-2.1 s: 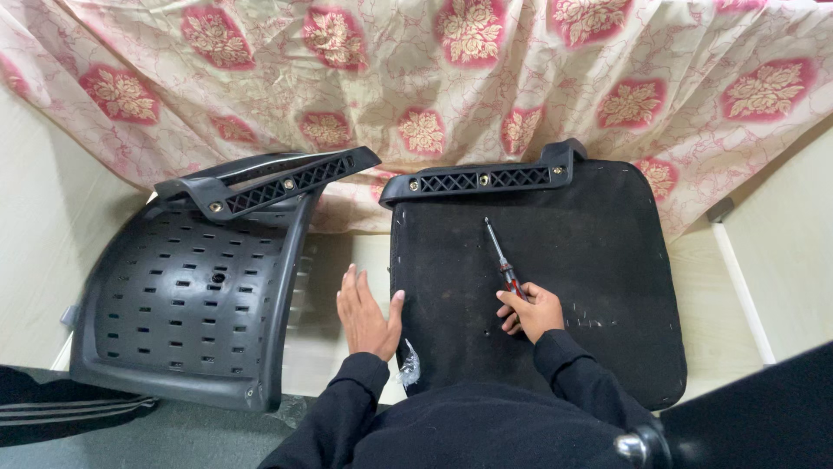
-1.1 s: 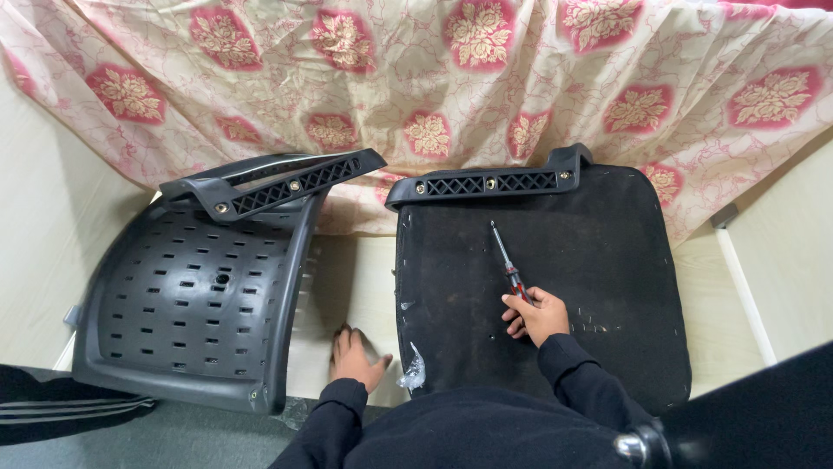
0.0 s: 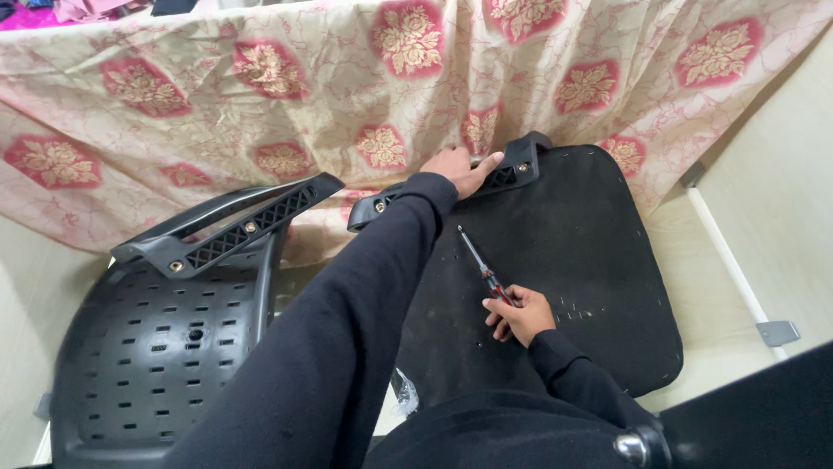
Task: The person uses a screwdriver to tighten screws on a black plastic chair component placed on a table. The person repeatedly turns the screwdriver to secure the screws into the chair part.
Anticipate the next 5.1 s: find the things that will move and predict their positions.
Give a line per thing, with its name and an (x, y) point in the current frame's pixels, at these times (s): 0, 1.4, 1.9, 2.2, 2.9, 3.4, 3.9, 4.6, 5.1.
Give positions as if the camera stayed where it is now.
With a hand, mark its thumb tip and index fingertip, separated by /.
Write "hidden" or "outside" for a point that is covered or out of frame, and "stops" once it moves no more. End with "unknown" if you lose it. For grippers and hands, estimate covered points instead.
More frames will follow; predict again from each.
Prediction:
screwdriver with red and black handle: (489, 278) (499, 284) (566, 247) (603, 192) (590, 147) (584, 138) (582, 125) (567, 121) (567, 124)
left hand: (501, 155)/(463, 161) (520, 175)/(474, 164) (515, 171)/(465, 161) (513, 172)/(464, 163) (511, 170)/(462, 161) stops
right hand: (488, 300)/(494, 305) (496, 309)/(502, 313) (575, 267)/(572, 268) (606, 203)/(627, 191) (597, 144)/(633, 118) (589, 136)/(628, 92) (587, 118)/(620, 69) (575, 106)/(588, 65) (563, 106)/(598, 85)

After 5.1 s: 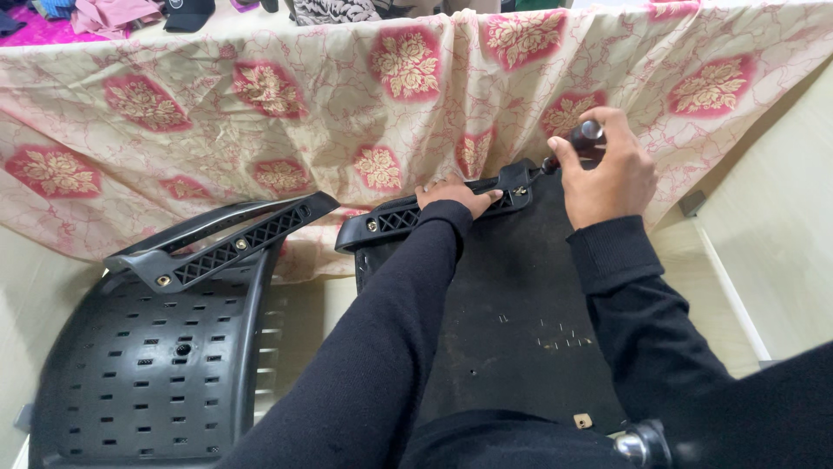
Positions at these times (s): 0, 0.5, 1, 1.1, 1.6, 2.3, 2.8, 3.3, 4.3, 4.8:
right hand: (554, 141)/(589, 122) (575, 162)/(583, 145) (568, 145)/(600, 174) (572, 144)/(602, 159) (566, 155)/(589, 131) (562, 137)/(593, 159) (554, 162)/(577, 124) (559, 148)/(589, 129) (556, 160)/(584, 126) (548, 133)/(585, 112)

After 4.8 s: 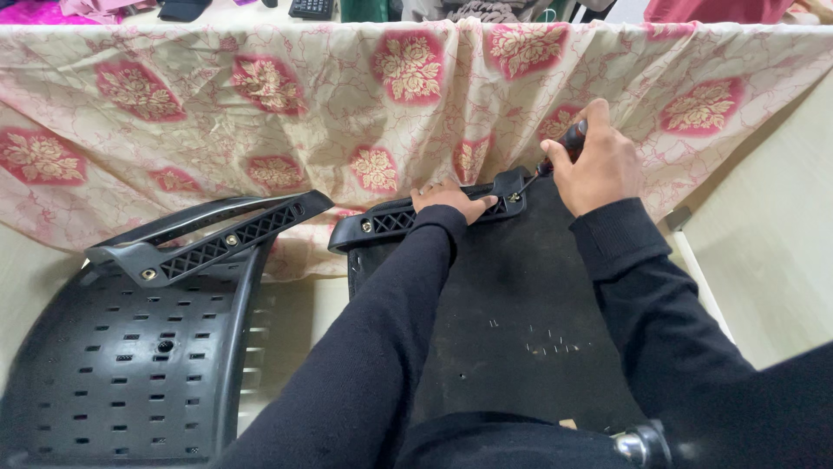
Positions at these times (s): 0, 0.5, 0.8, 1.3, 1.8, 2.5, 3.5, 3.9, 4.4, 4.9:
right hand: (547, 142)/(584, 124) (548, 139)/(568, 120) (558, 145)/(574, 108) (542, 137)/(576, 104) (559, 150)/(587, 104) (559, 139)/(579, 113) (547, 145)/(574, 125) (547, 145)/(570, 125) (542, 148)/(576, 132) (538, 146)/(567, 123)

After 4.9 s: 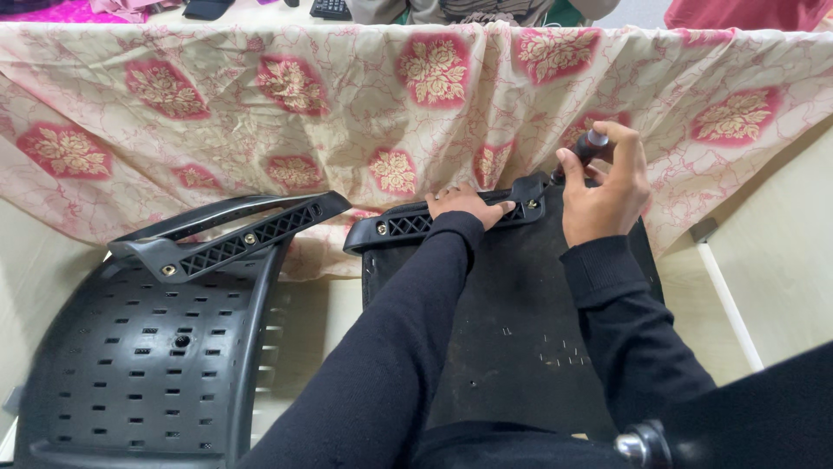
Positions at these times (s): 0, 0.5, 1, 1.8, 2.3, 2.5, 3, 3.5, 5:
screwdriver with red and black handle: (566, 167) (568, 166) (569, 167) (576, 177) (574, 173) (571, 168) (591, 179) (599, 183) (584, 175)
right hand: (563, 154)/(594, 132) (573, 147)/(604, 136) (566, 153)/(597, 139) (581, 181)/(598, 155) (579, 172)/(599, 164) (570, 144)/(604, 175) (608, 172)/(615, 158) (619, 166)/(633, 160) (587, 158)/(611, 148)

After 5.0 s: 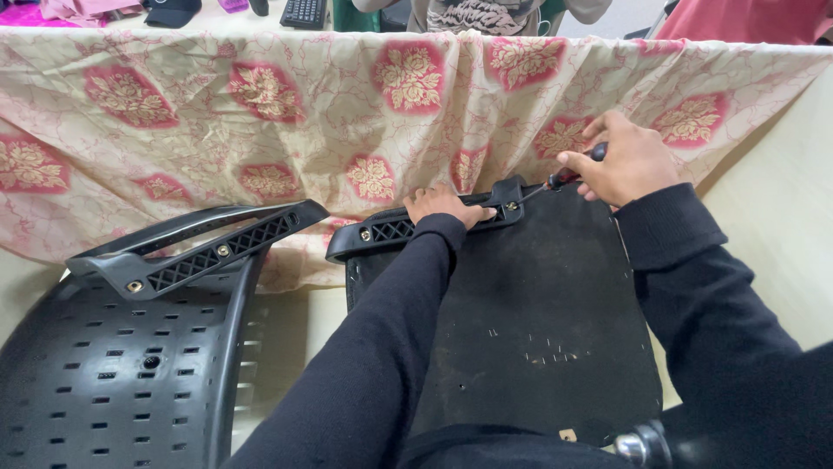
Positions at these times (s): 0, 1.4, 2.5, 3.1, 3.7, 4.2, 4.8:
right hand: (565, 160)/(587, 150) (572, 170)/(593, 149) (576, 169)/(583, 161) (570, 156)/(602, 162) (553, 153)/(587, 179) (545, 150)/(576, 134) (554, 158)/(580, 126)

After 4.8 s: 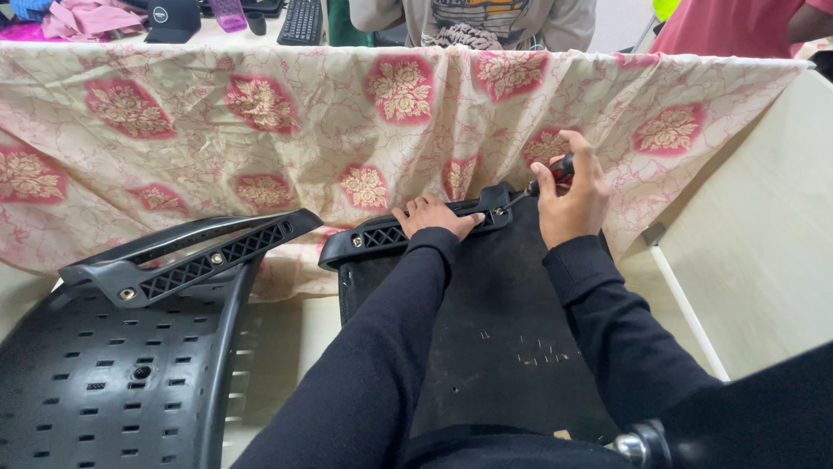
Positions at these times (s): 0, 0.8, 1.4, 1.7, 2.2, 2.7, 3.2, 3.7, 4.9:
screwdriver with red and black handle: (538, 184) (535, 175) (529, 172) (536, 176) (538, 188) (544, 205) (549, 197) (546, 185) (555, 198)
left hand: (484, 220)/(426, 199) (484, 220)/(426, 198) (485, 221)/(428, 198) (485, 221)/(426, 197) (482, 221)/(426, 196) (483, 224)/(455, 213) (486, 223)/(447, 202) (485, 223)/(444, 200) (486, 229)/(446, 210)
right hand: (540, 169)/(563, 138) (554, 150)/(568, 131) (540, 148)/(549, 137) (553, 151)/(567, 144) (549, 170)/(578, 164) (557, 216)/(557, 191) (558, 189)/(588, 188) (554, 182)/(569, 161) (558, 198)/(586, 168)

